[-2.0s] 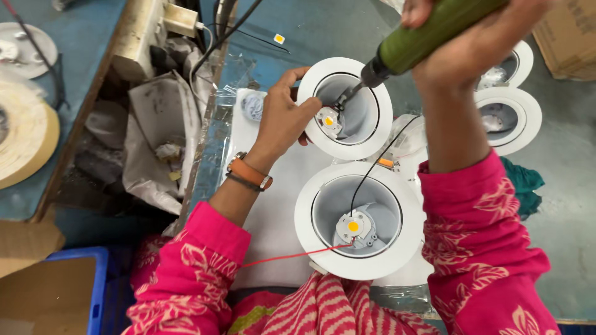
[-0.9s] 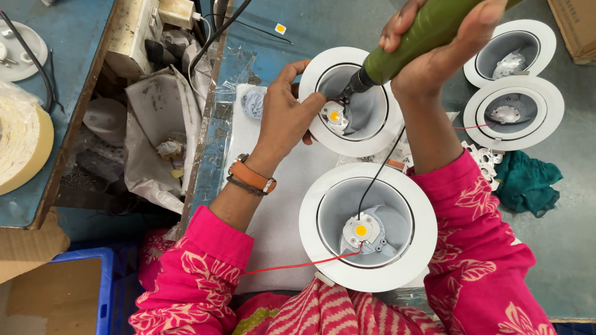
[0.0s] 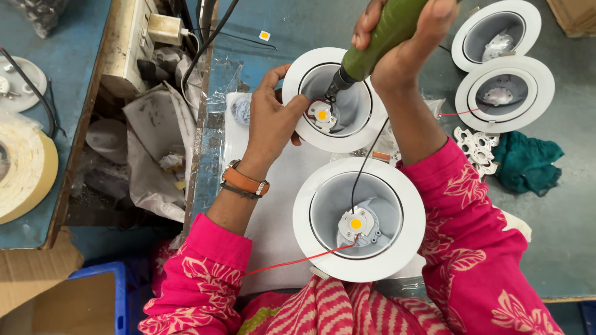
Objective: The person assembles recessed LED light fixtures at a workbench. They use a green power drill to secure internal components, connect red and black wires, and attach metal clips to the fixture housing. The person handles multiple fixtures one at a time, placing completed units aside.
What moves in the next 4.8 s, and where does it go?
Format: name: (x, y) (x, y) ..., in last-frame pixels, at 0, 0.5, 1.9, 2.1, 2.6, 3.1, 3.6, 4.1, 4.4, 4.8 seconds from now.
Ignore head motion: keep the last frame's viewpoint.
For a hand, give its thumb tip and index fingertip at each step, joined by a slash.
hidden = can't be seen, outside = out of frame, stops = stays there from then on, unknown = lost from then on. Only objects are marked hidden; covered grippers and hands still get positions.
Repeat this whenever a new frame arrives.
green power screwdriver: (380, 42) (386, 41) hidden hidden hidden (464, 4) (464, 4) (464, 4) (464, 4) (450, 15)
small white recessed light fixture: (335, 100) (334, 98) (338, 92) (347, 94) (350, 95) (356, 98) (351, 105) (351, 100) (349, 96) (339, 95)
white plastic LED holder: (322, 115) (321, 114) (326, 110) (333, 110) (333, 113) (334, 115) (334, 118) (332, 105) (334, 84) (325, 102)
LED chip with sleeved red and black wires: (322, 115) (321, 114) (326, 110) (332, 109) (333, 112) (333, 115) (333, 118) (332, 105) (334, 84) (325, 102)
left hand: (304, 98)/(297, 69) (302, 97)/(295, 67) (309, 92)/(300, 63) (325, 98)/(310, 64) (335, 105)/(321, 68) (337, 109)/(324, 72) (333, 107)/(317, 76) (326, 105)/(320, 69) (321, 99)/(312, 65) (319, 99)/(307, 74)

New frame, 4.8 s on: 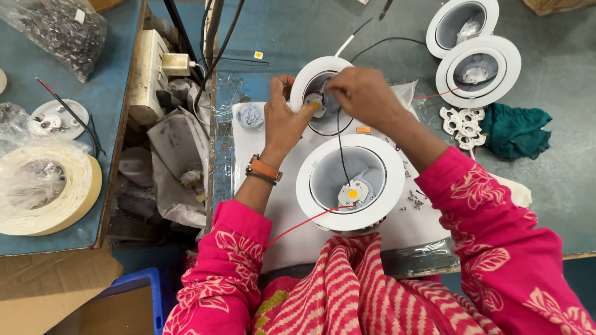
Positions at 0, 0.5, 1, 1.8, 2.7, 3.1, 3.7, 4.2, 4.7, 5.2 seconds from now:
green power screwdriver: (405, 14) (394, 26) (383, 37) (381, 56) (378, 57) (402, 52) (407, 63) (413, 64) (413, 41) (418, 30)
small white recessed light fixture: (326, 97) (332, 92) (338, 100) (343, 103) (342, 102) (342, 101) (342, 102) (345, 104) (349, 103) (353, 101)
white plastic LED holder: (315, 105) (326, 109) (330, 114) (333, 118) (333, 116) (332, 115) (331, 116) (333, 117) (335, 116) (338, 115)
LED chip with sleeved red and black wires: (315, 105) (326, 109) (330, 114) (332, 117) stops
left hand: (309, 103)/(295, 83) (307, 98)/(292, 76) (316, 110)/(301, 85) (322, 117)/(308, 87) (320, 115)/(304, 88) (321, 114)/(304, 86) (320, 115)/(304, 88) (322, 117)/(308, 90) (328, 118)/(312, 89) (339, 120)/(319, 94)

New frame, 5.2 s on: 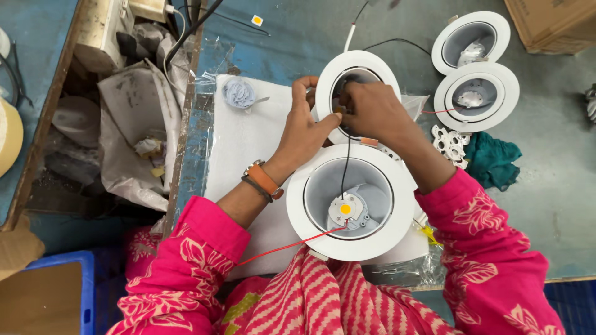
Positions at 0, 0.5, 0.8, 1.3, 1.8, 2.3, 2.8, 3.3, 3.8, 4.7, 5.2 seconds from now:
green power screwdriver: (459, 27) (486, 9) outside stops
small white recessed light fixture: (358, 98) (356, 98) (350, 98) (345, 101) (348, 99) (345, 97) (343, 97) (343, 99) (344, 100) (346, 97) (345, 85)
white plastic LED holder: (337, 109) (337, 108) (361, 93) (391, 149) hidden hidden hidden hidden hidden (392, 154) (392, 154)
LED chip with sleeved red and black wires: (336, 109) (336, 109) (336, 109) (327, 106) (328, 104) (328, 103) (328, 103) (327, 104) (329, 107) (333, 112) (300, 135)
left hand: (339, 116)/(323, 81) (332, 117)/(317, 83) (330, 117)/(314, 81) (320, 114)/(312, 80) (326, 114)/(318, 77) (322, 111)/(315, 73) (320, 109)/(312, 73) (320, 108)/(312, 74) (320, 111)/(314, 76) (320, 110)/(314, 74) (320, 98)/(307, 65)
right hand: (340, 117)/(345, 102) (331, 118)/(339, 89) (359, 110)/(368, 79) (391, 162)/(398, 138) (337, 97)/(335, 91) (341, 90)/(345, 87) (344, 92)/(342, 90) (342, 93)/(348, 93) (347, 96)/(339, 93) (346, 106)/(343, 100) (313, 113)/(309, 106)

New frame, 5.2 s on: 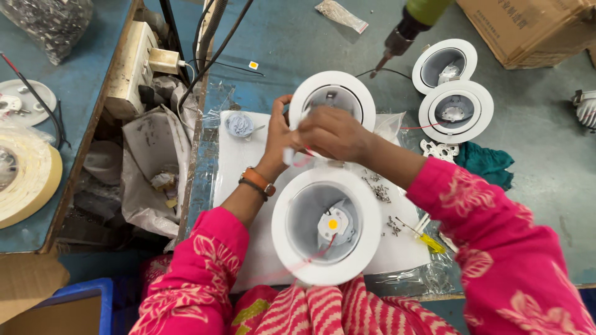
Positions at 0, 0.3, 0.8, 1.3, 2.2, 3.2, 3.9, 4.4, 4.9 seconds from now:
small white recessed light fixture: (332, 112) (324, 116) (326, 123) (327, 131) (324, 89) stops
large white recessed light fixture: (326, 226) (326, 226) (326, 226) (326, 226) (326, 226) (326, 226) (326, 226) (293, 240) (348, 213)
LED chip with sleeved red and black wires: (293, 156) (330, 73) (455, 123) (420, 152) (415, 211) (445, 180) (425, 185) stops
left hand: (313, 125)/(299, 98) (306, 126)/(292, 99) (304, 131)/(295, 104) (300, 137)/(298, 106) (314, 88)/(297, 62) (367, 169)/(365, 171) (299, 88)/(305, 83) (169, 154)/(170, 148) (209, 231)/(212, 226)
right hand: (305, 137)/(300, 131) (325, 78)/(332, 68) (450, 131)/(453, 131) (417, 164)/(420, 161) (415, 202)/(423, 203) (457, 179)/(455, 179) (368, 186)/(368, 157) (250, 209)/(232, 179) unknown

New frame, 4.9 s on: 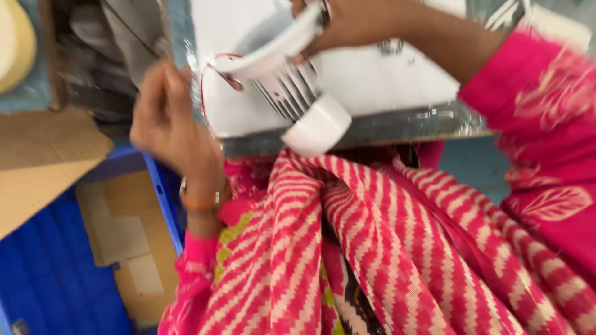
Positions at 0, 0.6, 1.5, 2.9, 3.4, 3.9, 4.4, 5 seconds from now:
large white recessed light fixture: (350, 29) outside outside (349, 27) (341, 15) (330, 15) (328, 6) (301, 22)
roll of clear tape: (317, 126) (318, 103) (321, 53) (302, 92) stops
small grey thumb screw: hidden hidden hidden hidden (301, 94) (337, 118) (348, 92) (329, 80)
left hand: (193, 73)/(198, 69) (297, 112)/(302, 104) (339, 98)/(356, 83) (230, 103)/(229, 94) (283, 97)/(302, 93) (331, 124)/(335, 123) (301, 59)/(308, 44) (320, 87)/(328, 44)

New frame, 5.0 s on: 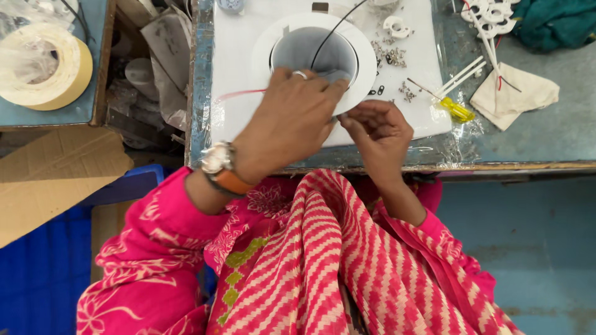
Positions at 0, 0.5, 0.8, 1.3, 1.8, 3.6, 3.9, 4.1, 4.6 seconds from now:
large white recessed light fixture: (315, 65) (316, 71) (315, 70) (313, 67) (319, 92) hidden (325, 79) (324, 48) (335, 84)
small grey thumb screw: (339, 117) (342, 122) (342, 119) (339, 107) (346, 95) hidden hidden hidden hidden
left hand: (329, 120)/(337, 83) (326, 133)/(330, 100) (328, 130)/(332, 99) (330, 117)/(326, 91) (315, 119)/(315, 88) unknown
right hand: (350, 120)/(360, 107) (344, 122)/(368, 109) (346, 115)/(370, 107) (345, 104)/(380, 85) (347, 103)/(353, 97) (346, 75)/(354, 78) (346, 84)/(350, 82) (369, 107)/(361, 101) (400, 88)/(391, 65)

